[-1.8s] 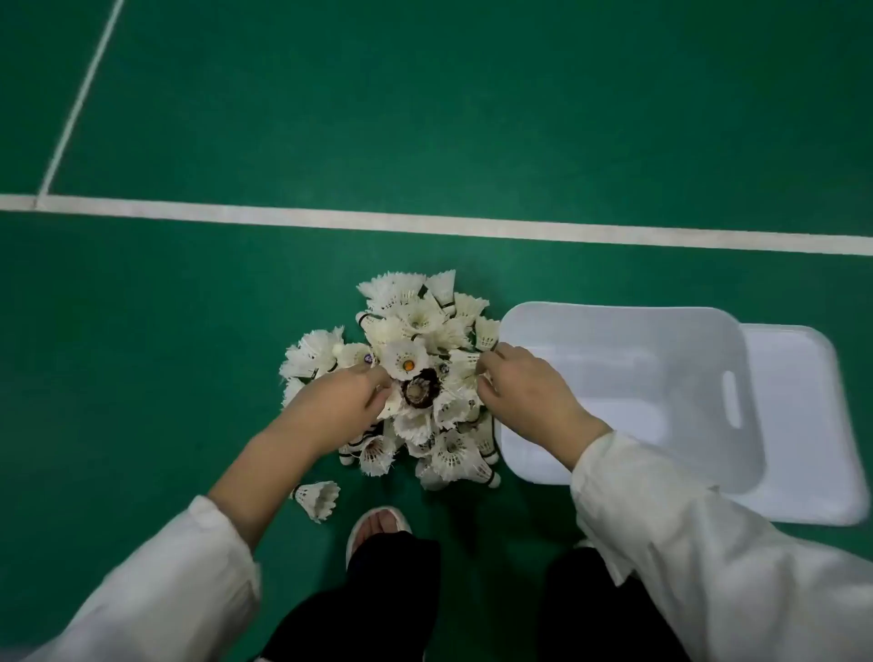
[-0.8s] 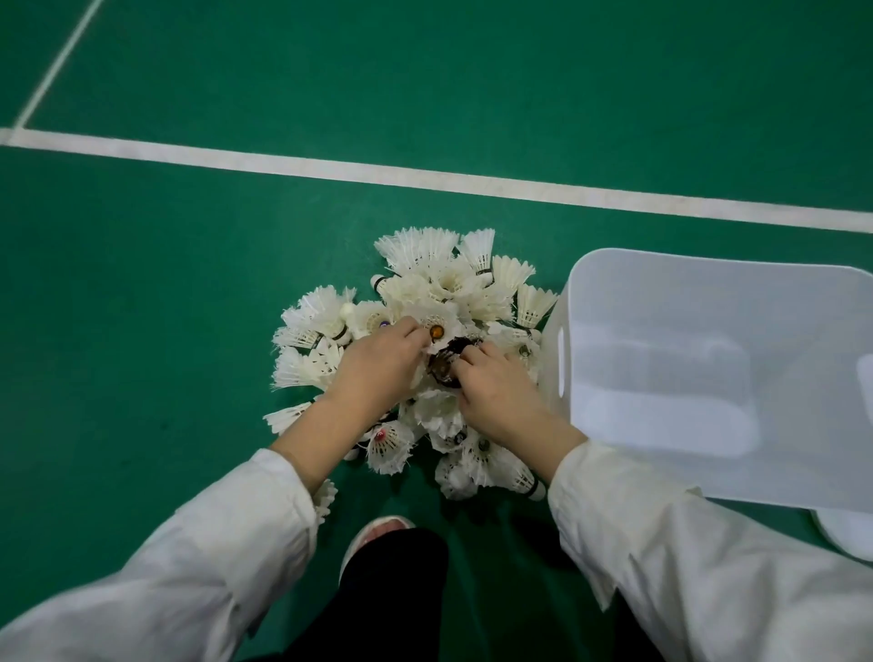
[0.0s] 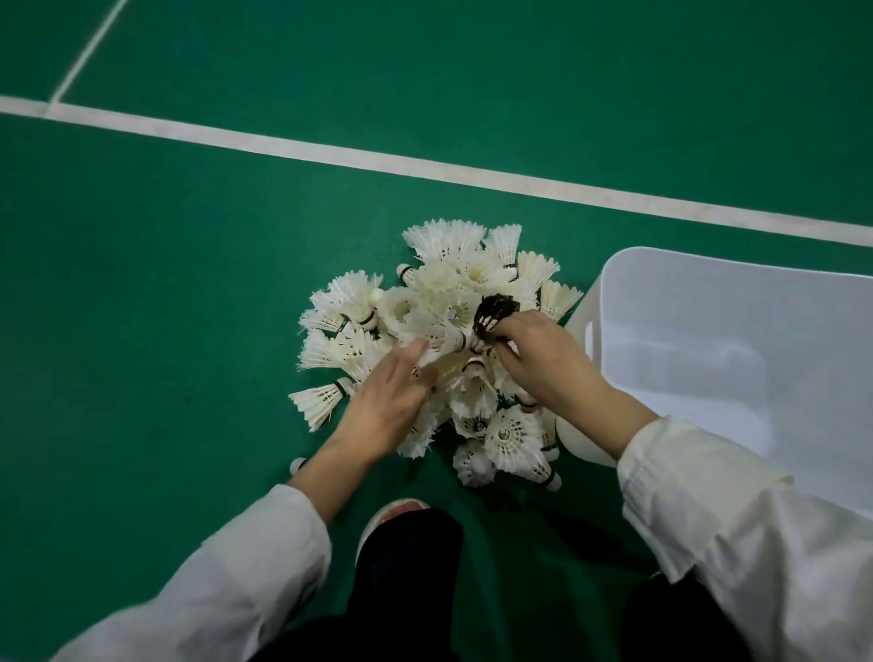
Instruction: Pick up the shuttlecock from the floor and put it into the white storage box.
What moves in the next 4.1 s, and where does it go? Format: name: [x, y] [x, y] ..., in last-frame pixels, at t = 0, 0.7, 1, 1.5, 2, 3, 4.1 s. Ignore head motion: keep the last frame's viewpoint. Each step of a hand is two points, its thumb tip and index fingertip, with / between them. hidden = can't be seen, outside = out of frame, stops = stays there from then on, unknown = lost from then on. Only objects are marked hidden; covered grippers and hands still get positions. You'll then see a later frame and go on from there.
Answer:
black shuttlecock: [492, 318] [552, 267] [756, 235] [693, 350] [624, 324] [611, 326] [611, 326]
cream shuttlecock: [439, 337] [454, 291] [637, 227] [666, 394] [629, 397] [653, 325] [645, 328]
white shuttlecock: hidden [431, 229] [654, 118] [645, 334] [613, 341] [637, 360] [690, 341]
left hand: [417, 409]/[433, 378] [445, 279]/[426, 271] [681, 182]/[643, 173] [681, 374]/[674, 376] [640, 380]/[627, 376] [668, 372]/[659, 373] [507, 317]/[505, 319]
right hand: [499, 338]/[497, 339] [561, 280]/[553, 279] [798, 254]/[776, 251] [721, 365]/[716, 371] [673, 336]/[654, 320] [688, 336]/[681, 330] [725, 350]/[712, 341]

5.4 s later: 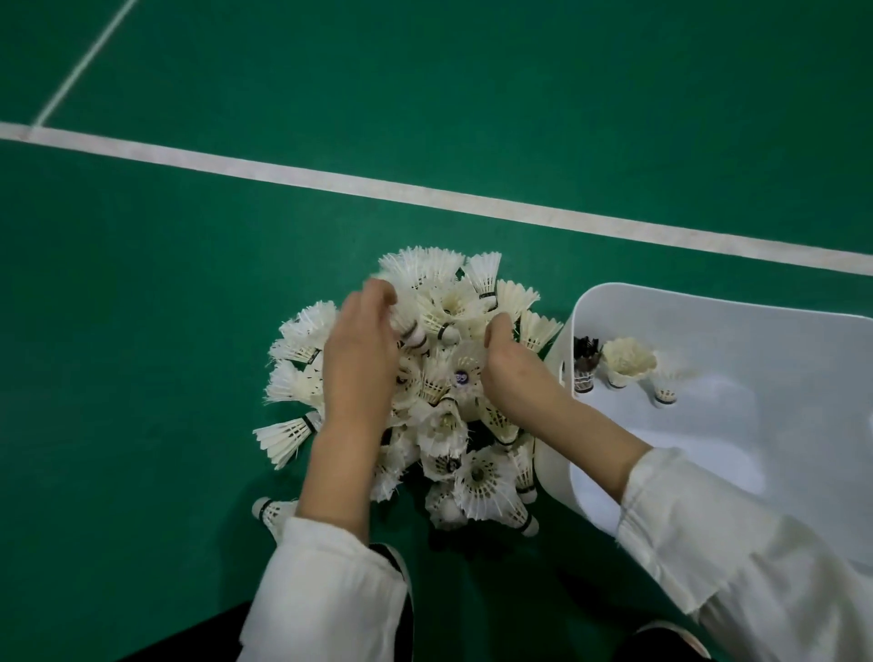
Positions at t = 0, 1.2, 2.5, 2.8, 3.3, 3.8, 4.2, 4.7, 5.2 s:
off-white shuttlecock: hidden hidden [724, 387] [701, 378] [732, 409] stops
cream shuttlecock: hidden hidden [679, 424] [686, 431] [678, 439] [724, 408] [711, 373] [724, 377] [724, 377]
white shuttlecock: hidden hidden [625, 360] [627, 371] [624, 380] [618, 383] [616, 383] [605, 409] [568, 398]
left hand: [383, 302]/[396, 297] [395, 331]/[376, 329] [708, 426]/[685, 412] [715, 431]/[689, 420] [698, 437]/[681, 428] [670, 401]/[678, 371] [659, 412]/[654, 404] [657, 409]/[655, 395] [408, 388]/[408, 384]
right hand: [497, 356]/[485, 344] [470, 401]/[448, 393] [780, 401]/[764, 403] [752, 387]/[734, 385] [713, 478]/[700, 423] [768, 420]/[764, 417] [748, 394]/[744, 371] [654, 418]/[650, 418] [583, 422]/[577, 419]

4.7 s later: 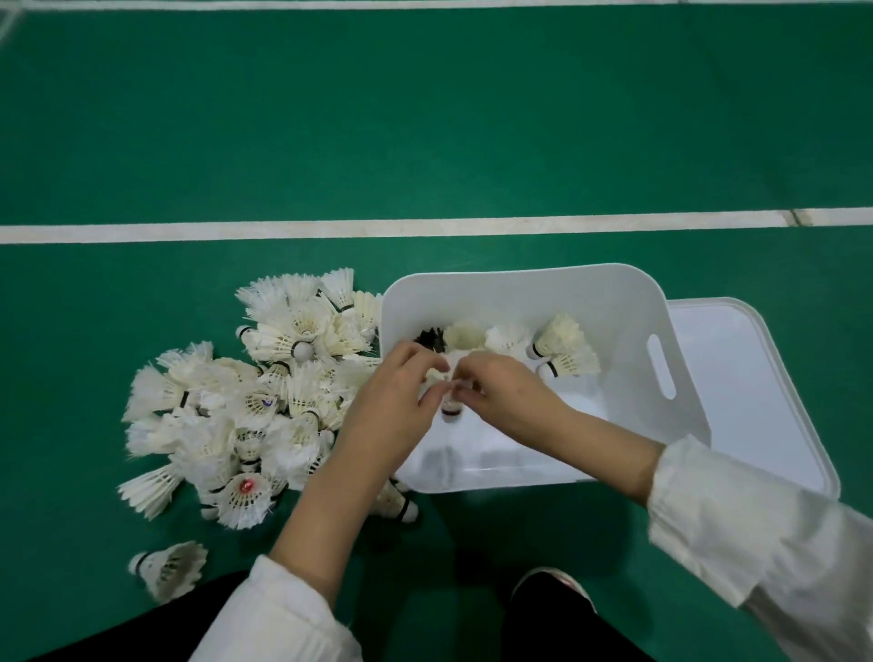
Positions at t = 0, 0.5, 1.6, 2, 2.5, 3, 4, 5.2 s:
white shuttlecock: [452, 386] [435, 386] [505, 388] [505, 388] [505, 388] [505, 388] [505, 388] hidden
white shuttlecock: hidden hidden hidden hidden [290, 350] [294, 351] [485, 328] [428, 372]
off-white shuttlecock: hidden hidden hidden hidden hidden hidden [347, 318] [458, 354]
left hand: [444, 372]/[446, 361] [235, 405]/[241, 402] [216, 382]/[211, 396] [141, 347]/[134, 338] [253, 373]/[245, 384] [260, 378]/[249, 376] [387, 334]/[386, 339] [401, 340]/[397, 316]
right hand: [455, 381]/[458, 382] [420, 401]/[419, 401] [265, 403]/[233, 393] [266, 395]/[254, 394] [293, 358]/[293, 362] [295, 356]/[299, 362] [491, 340]/[491, 342] [466, 386]/[479, 341]

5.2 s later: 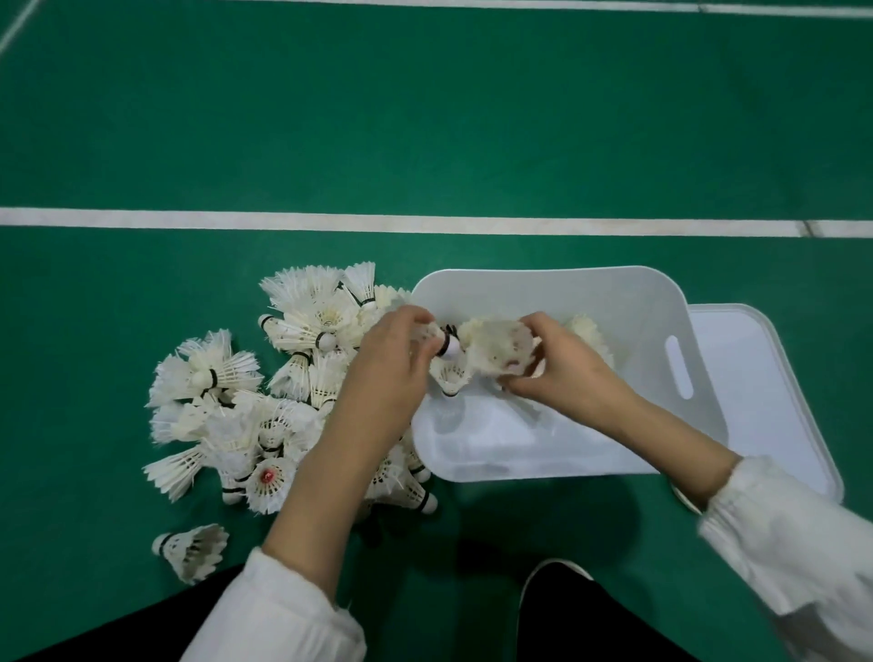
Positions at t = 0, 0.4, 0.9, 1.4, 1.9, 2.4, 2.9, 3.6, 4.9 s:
off-white shuttlecock: [501, 348] [496, 375] [498, 373] [525, 438] stops
white shuttlecock: [426, 328] [448, 357] [460, 371] [538, 364] [553, 356] stops
white shuttlecock: hidden hidden hidden hidden hidden hidden hidden [346, 334] [518, 350]
off-white shuttlecock: hidden hidden hidden hidden hidden hidden hidden [276, 272] [458, 265]
left hand: [439, 334]/[434, 310] [451, 377]/[456, 374] [458, 387]/[459, 382] [520, 370]/[520, 356] [337, 349]/[342, 347] [304, 391]/[308, 381] [301, 338]/[277, 316] [282, 302]/[293, 291] [483, 319]/[466, 323]
right hand: [495, 380]/[509, 337] [495, 396]/[509, 361] [506, 390]/[508, 344] [547, 387]/[562, 384] [562, 349]/[565, 329] [364, 367]/[346, 355] [386, 374]/[383, 370] [359, 364]/[359, 356] [522, 362]/[544, 384]

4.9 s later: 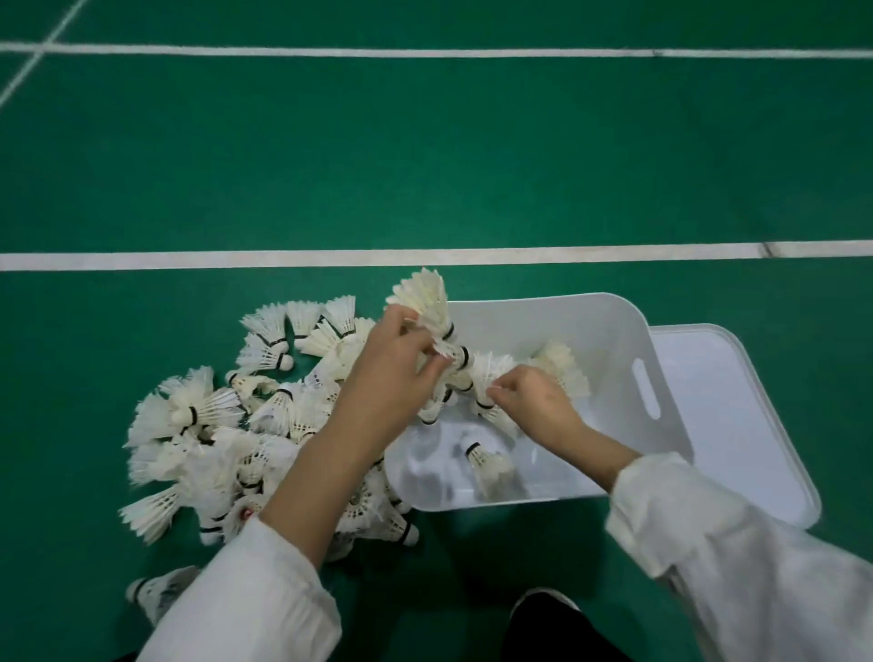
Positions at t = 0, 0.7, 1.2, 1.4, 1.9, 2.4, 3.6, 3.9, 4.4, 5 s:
cream shuttlecock: [445, 354] [471, 415] [520, 404] [562, 383] [580, 394] stops
off-white shuttlecock: [424, 300] [454, 364] [466, 354] [469, 376] [478, 391] [512, 418] hidden hidden hidden hidden
left hand: [449, 350]/[434, 354] [482, 405]/[467, 409] [476, 375]/[468, 370] [461, 382]/[456, 357] [472, 402]/[472, 396] [512, 415]/[517, 408] [248, 437]/[254, 424] [260, 414]/[266, 400] [289, 407]/[274, 419] [249, 365]/[261, 351]
right hand: [495, 389]/[515, 411] [461, 431]/[470, 386] [531, 421]/[538, 402] [565, 410]/[582, 391] [585, 390]/[587, 363] [526, 418]/[524, 402] [329, 384]/[316, 380] [330, 410]/[319, 397] [327, 398]/[325, 394] [314, 389]/[322, 399]

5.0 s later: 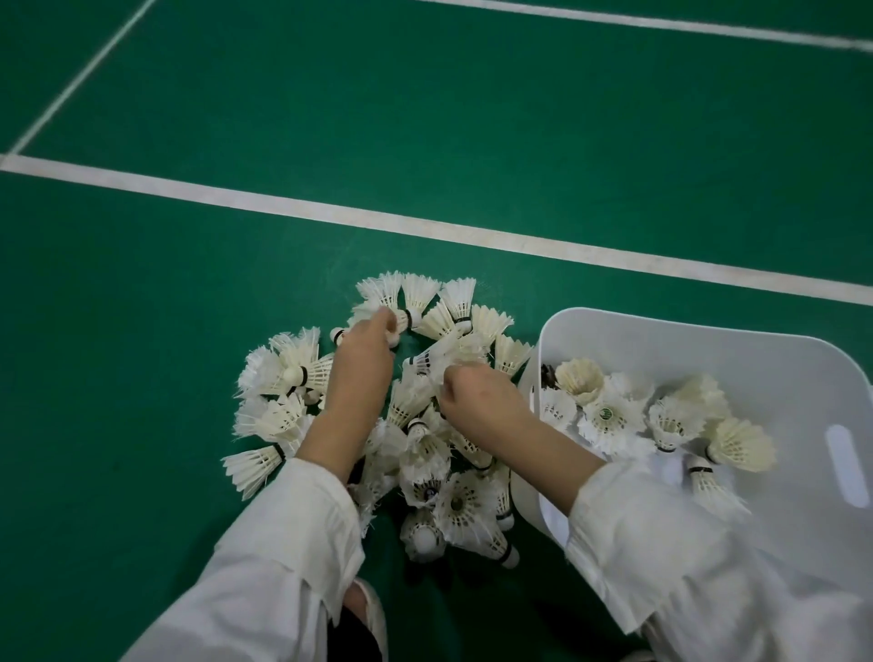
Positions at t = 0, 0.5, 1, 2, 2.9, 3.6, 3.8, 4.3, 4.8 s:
white shuttlecock: hidden hidden [477, 379] hidden [766, 500] [713, 553] stops
white shuttlecock with dark center: hidden hidden hidden [422, 352] [618, 468] [604, 441] [618, 452] [630, 431] [617, 446]
white shuttlecock: hidden hidden hidden [398, 312] [610, 395] [599, 385] [628, 382] [627, 379] [597, 416]
left hand: [375, 340]/[390, 327] [472, 325]/[437, 341] [377, 339]/[381, 364] [395, 325]/[393, 337] [602, 420]/[589, 414] [590, 407]/[580, 402] [619, 405]/[615, 397] [635, 390]/[612, 364] [585, 418]/[584, 409]
right hand: [448, 383]/[453, 395] [463, 394]/[466, 397] [466, 392]/[468, 390] [453, 399]/[434, 333] [669, 464]/[658, 459] [644, 432]/[626, 412] [649, 473]/[620, 422] [646, 453]/[638, 443] [624, 467]/[605, 411]

